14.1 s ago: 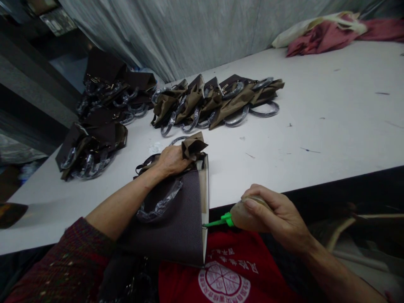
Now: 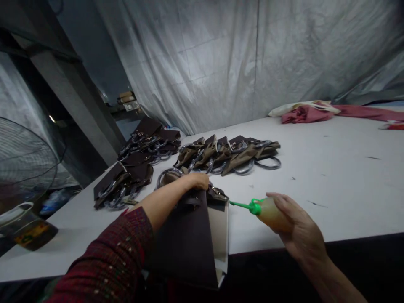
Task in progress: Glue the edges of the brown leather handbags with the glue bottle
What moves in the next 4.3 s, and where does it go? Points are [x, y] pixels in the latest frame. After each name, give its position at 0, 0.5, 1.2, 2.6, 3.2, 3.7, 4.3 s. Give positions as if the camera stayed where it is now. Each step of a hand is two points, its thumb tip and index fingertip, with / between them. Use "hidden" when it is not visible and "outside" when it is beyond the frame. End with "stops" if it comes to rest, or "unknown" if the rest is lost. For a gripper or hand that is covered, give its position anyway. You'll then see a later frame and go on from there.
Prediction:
brown leather handbag: [187, 222] [190, 243] stops
glue bottle with green nozzle: [273, 214] [268, 212] [261, 207] [263, 219] [268, 229] [260, 227] [266, 229]
right hand: [274, 197]/[269, 196] [269, 200]/[267, 201] [261, 198]/[258, 199] [260, 208]/[257, 208] [263, 235]/[257, 212] [262, 231]/[260, 234] [260, 231]/[264, 217]

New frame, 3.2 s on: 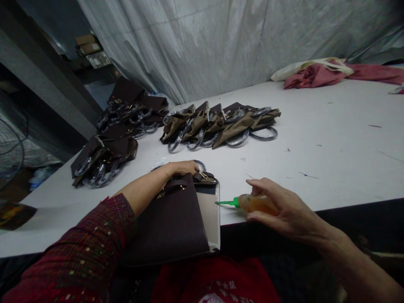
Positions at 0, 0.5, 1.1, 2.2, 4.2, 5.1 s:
brown leather handbag: [175, 217] [175, 217] [177, 218] [177, 217] [186, 176] [185, 178]
glue bottle with green nozzle: [256, 205] [247, 202] [253, 204] [264, 208] [260, 204] [263, 203]
left hand: [196, 179]/[197, 179] [196, 179]/[198, 180] [194, 178]/[197, 178] [195, 179]/[197, 178] [193, 150]/[196, 149] [191, 158]/[192, 154]
right hand: [249, 210]/[246, 188] [249, 207]/[246, 209] [247, 207]/[253, 192] [258, 209]/[263, 208] [254, 205]/[257, 204] [257, 199]/[268, 202]

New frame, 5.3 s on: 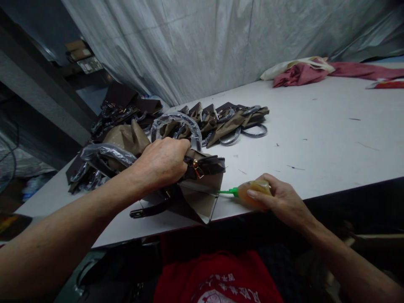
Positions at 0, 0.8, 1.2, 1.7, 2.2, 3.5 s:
brown leather handbag: [178, 178] [176, 187] [175, 189] stops
left hand: [179, 162]/[182, 160] [172, 179]/[175, 176] [170, 183]/[173, 179] [168, 184]/[172, 181] [164, 185]/[170, 183] [170, 184]/[171, 184]
right hand: [249, 190]/[259, 194] [248, 190]/[257, 193] [248, 195]/[259, 198] [249, 192]/[260, 196] [245, 190]/[255, 191] [248, 199]/[252, 198]

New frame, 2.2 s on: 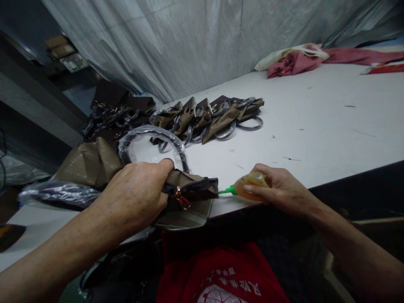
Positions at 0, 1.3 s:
glue bottle with green nozzle: [251, 186] [250, 194]
right hand: [241, 186]/[251, 186] [245, 195]/[249, 194]

